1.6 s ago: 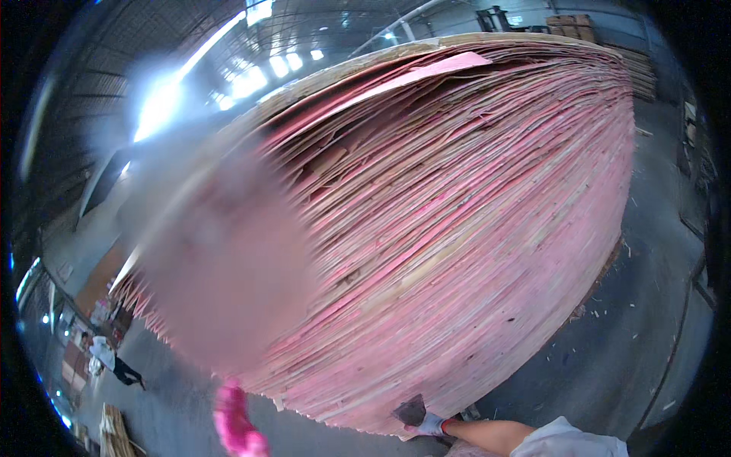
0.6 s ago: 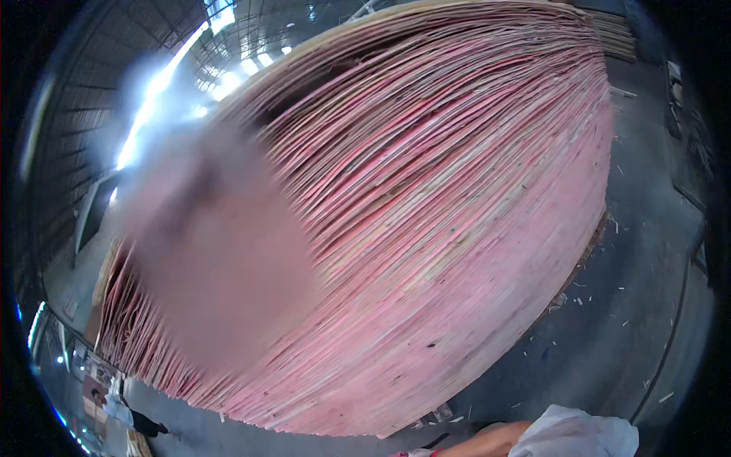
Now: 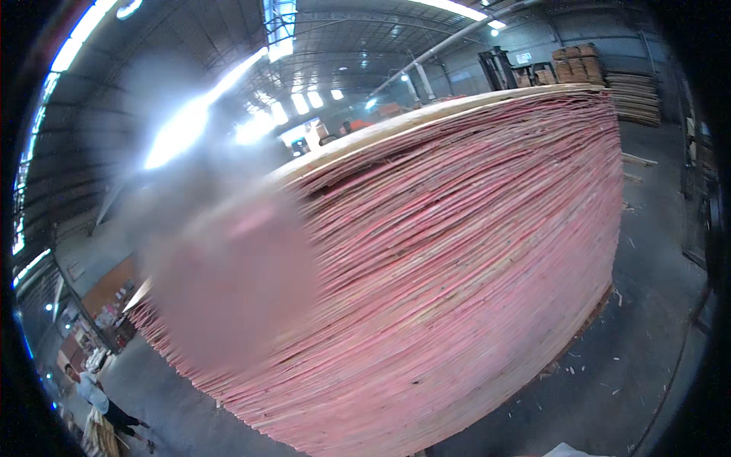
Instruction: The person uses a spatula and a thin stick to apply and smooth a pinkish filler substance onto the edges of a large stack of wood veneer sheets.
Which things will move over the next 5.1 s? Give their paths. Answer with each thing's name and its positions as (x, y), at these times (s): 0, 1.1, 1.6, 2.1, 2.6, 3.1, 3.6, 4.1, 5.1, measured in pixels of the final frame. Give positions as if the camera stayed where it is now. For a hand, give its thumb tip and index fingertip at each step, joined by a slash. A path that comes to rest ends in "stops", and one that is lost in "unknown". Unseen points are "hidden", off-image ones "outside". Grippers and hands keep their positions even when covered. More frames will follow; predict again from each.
left hand: outside (375, 449)/(370, 445) outside outside outside unknown
right hand: outside (420, 419)/(426, 418) (426, 408)/(435, 396) (445, 419)/(451, 414) outside outside outside unknown

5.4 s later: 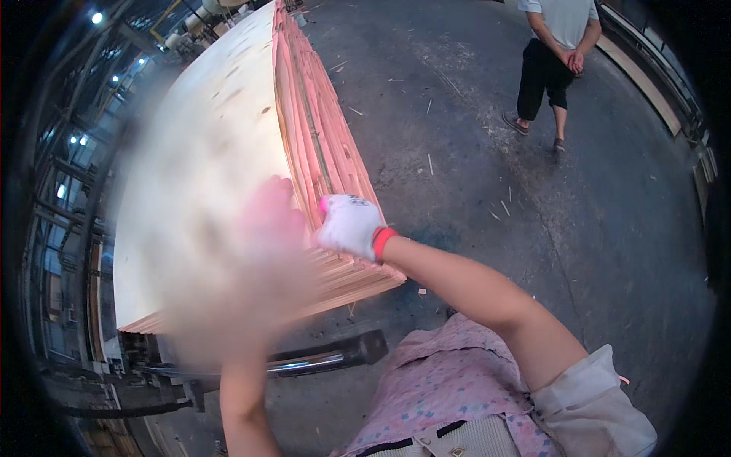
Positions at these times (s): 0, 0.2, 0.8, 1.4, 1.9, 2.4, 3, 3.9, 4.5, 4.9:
thin pink veneer strip: (312, 181) (314, 184) (346, 157) (394, 119) (483, 129) outside hidden hidden hidden hidden
right hand: (323, 232)/(328, 224) (320, 237)/(323, 232) (410, 178)/(401, 172) (460, 122)/(452, 116) (479, 207)/(479, 203) outside unknown

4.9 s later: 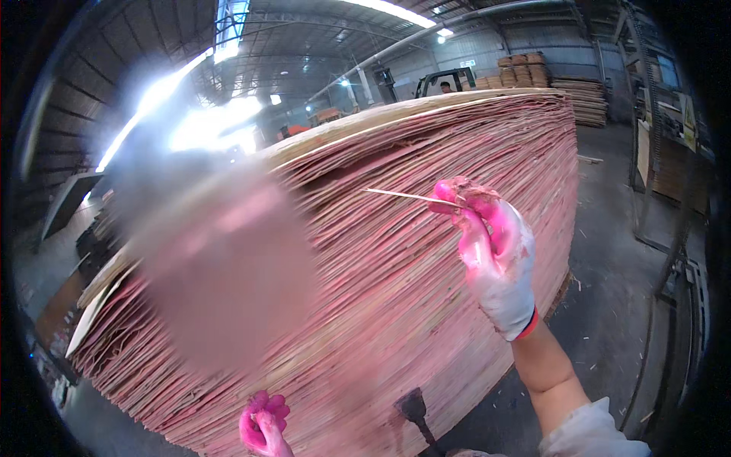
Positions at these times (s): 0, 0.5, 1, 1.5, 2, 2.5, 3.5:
thin pink veneer strip: (417, 198) (358, 166) (342, 174) (339, 176) (339, 172) (346, 181) (208, 247)
left hand: (260, 410)/(260, 394) (296, 379)/(292, 367) (288, 388)/(283, 374) (292, 375)/(286, 363) (308, 372)/(301, 359) (308, 378)/(300, 362) (221, 386)/(189, 366)
right hand: (461, 219)/(450, 193) (394, 178)/(386, 168) (359, 181)/(357, 179) (355, 188)/(353, 181) (335, 234)/(349, 180) (326, 254)/(356, 175) (266, 242)/(272, 242)

